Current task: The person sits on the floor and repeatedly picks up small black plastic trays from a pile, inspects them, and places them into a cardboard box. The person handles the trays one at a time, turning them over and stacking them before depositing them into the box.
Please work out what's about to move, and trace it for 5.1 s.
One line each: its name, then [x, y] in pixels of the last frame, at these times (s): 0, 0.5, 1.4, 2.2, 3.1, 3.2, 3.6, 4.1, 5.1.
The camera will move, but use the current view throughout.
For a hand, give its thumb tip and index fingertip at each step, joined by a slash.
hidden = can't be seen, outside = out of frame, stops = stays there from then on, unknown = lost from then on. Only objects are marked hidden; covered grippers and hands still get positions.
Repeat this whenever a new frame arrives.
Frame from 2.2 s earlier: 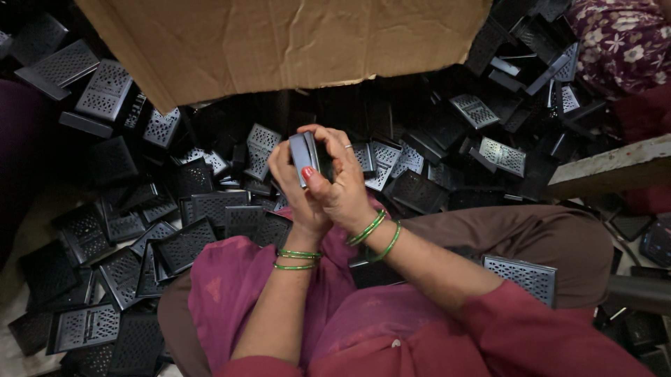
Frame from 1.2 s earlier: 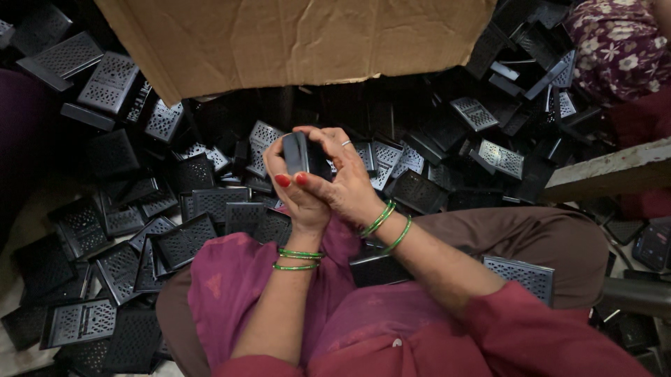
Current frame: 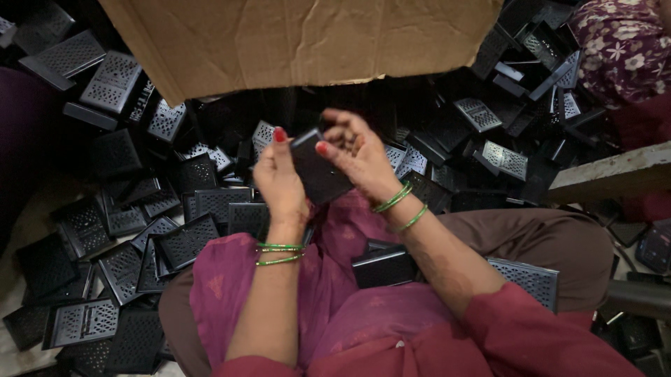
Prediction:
black plastic tray pair: [318, 168] [303, 156] [463, 276] hidden hidden hidden hidden hidden hidden
black plastic tray pair: hidden hidden hidden [244, 124] [221, 136] [236, 140] [296, 143] [303, 140] [296, 127]
left hand: [274, 138]/[293, 144] [266, 141]/[280, 142] [260, 149]/[237, 155] [232, 129]/[233, 136] [245, 149]/[217, 121] [256, 151]/[240, 119] [260, 141]/[304, 124] [271, 153]/[302, 130] [291, 160]/[285, 114]
right hand: [320, 152]/[321, 130] [317, 184]/[321, 160] [349, 198]/[338, 173] [365, 126]/[374, 111] [308, 152]/[310, 115] [309, 154]/[309, 123] [287, 161]/[313, 104] [290, 160]/[308, 111] [308, 160]/[308, 111]

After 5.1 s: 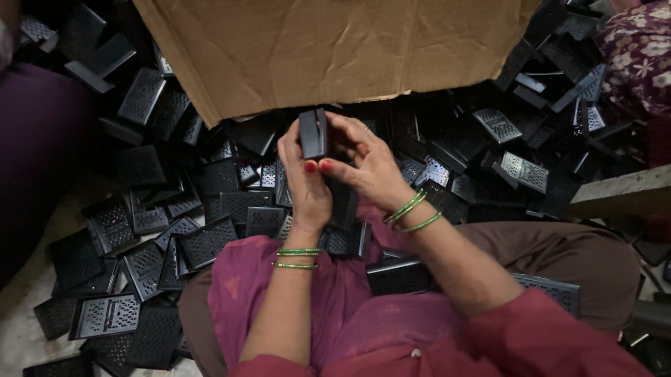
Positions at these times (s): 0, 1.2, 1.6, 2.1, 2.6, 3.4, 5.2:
black plastic tray pair: [396, 278] [396, 278] [396, 278] [396, 278] [380, 274] [445, 278] hidden
black perforated plastic tray: [548, 293] [548, 293] [548, 293] [548, 293] [548, 293] [530, 306] hidden
black plastic tray pair: [313, 134] [328, 155] [398, 179] [412, 252] [443, 253] [536, 280] hidden
left hand: [309, 167]/[304, 122] [311, 141]/[317, 145] [337, 164]/[320, 169] [305, 174]/[289, 165] [334, 217]/[325, 199] [430, 284]/[430, 253] unknown
right hand: [325, 167]/[327, 119] [336, 133]/[346, 131] [394, 169]/[403, 161] [409, 271]/[421, 246] [380, 287]/[366, 236] [566, 329]/[534, 261] unknown

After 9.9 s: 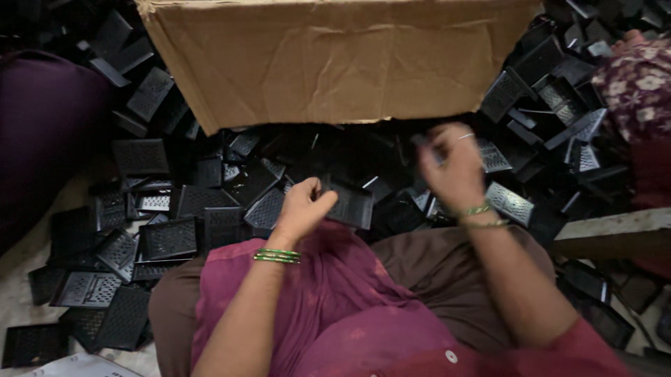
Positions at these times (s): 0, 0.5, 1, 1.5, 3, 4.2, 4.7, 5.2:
black plastic tray pair: [347, 203] [353, 195] [341, 193] [362, 190] [363, 200] [342, 297] stops
black plastic tray pair: hidden hidden hidden hidden hidden hidden [311, 185] [342, 229]
left hand: [333, 194]/[323, 200] [368, 216]/[350, 181] [318, 176]/[340, 177] [368, 226]/[349, 181] [354, 197]/[349, 191] [336, 167]/[326, 164] [319, 184]/[307, 177] [334, 229]/[335, 221]
right hand: [423, 152]/[433, 149] [356, 182]/[366, 179] [365, 186]/[352, 170] [371, 213]/[363, 165] [367, 183]/[365, 184] [378, 162]/[382, 139] [352, 185]/[352, 169] [355, 197]/[345, 187]

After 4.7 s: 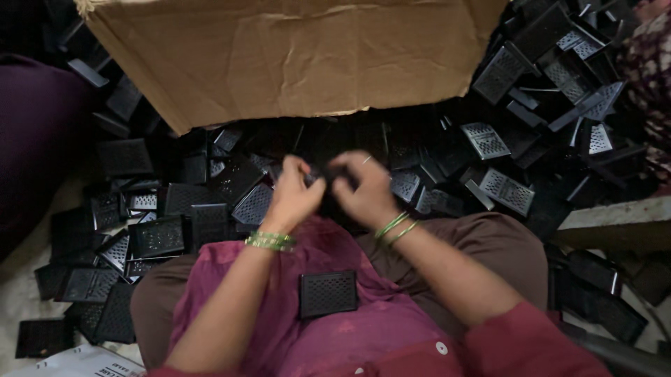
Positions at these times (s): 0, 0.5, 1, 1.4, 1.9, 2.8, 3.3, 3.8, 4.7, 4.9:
black plastic tray pair: [304, 178] [338, 222] [327, 222] [332, 218] [278, 168] [304, 167] [309, 182] [323, 185] [314, 191] [314, 190]
left hand: [312, 177]/[300, 170] [329, 222]/[331, 214] [327, 234]/[315, 202] [336, 239]/[328, 190] [288, 170]/[253, 151] [306, 172]/[278, 149] [318, 192]/[304, 158] [331, 217]/[316, 165] [320, 212]/[306, 172] [322, 209]/[304, 173]
right hand: [342, 178]/[340, 162] [349, 189]/[339, 179] [392, 140]/[404, 114] [365, 133]/[382, 118] [377, 145]/[389, 102] [400, 139]/[401, 104] [324, 201]/[320, 166] [334, 224]/[326, 158] [324, 228]/[316, 174] [325, 227]/[316, 173]

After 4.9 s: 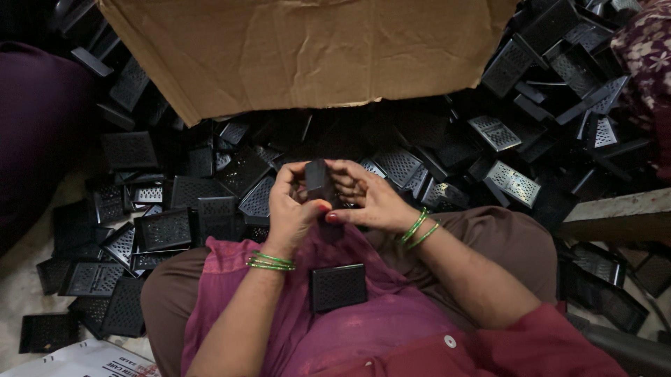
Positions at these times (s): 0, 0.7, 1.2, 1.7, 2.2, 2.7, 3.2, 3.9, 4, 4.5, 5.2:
black plastic tray pair: [320, 184] [323, 182] [324, 179] [333, 188] [350, 272] [358, 284] stops
black perforated plastic tray: hidden hidden hidden hidden hidden hidden [277, 166] [287, 153] [285, 157] [290, 161] [331, 196]
left hand: [330, 202]/[311, 167] [344, 213]/[316, 162] [335, 202]/[320, 160] [316, 179]/[317, 187] [259, 152]/[254, 162] [254, 167]/[249, 160] [277, 165]/[262, 159] [254, 124]/[290, 124] [249, 122]/[287, 128] [247, 120]/[297, 120] [308, 155]/[327, 161]
right hand: [333, 221]/[324, 167] [345, 221]/[339, 165] [338, 215]/[337, 161] [346, 168]/[349, 168] [336, 245]/[332, 234] [366, 177]/[374, 159] [326, 137]/[326, 118] [360, 150]/[360, 139] [353, 149]/[354, 132] [373, 126]/[376, 103] [333, 194]/[330, 166]

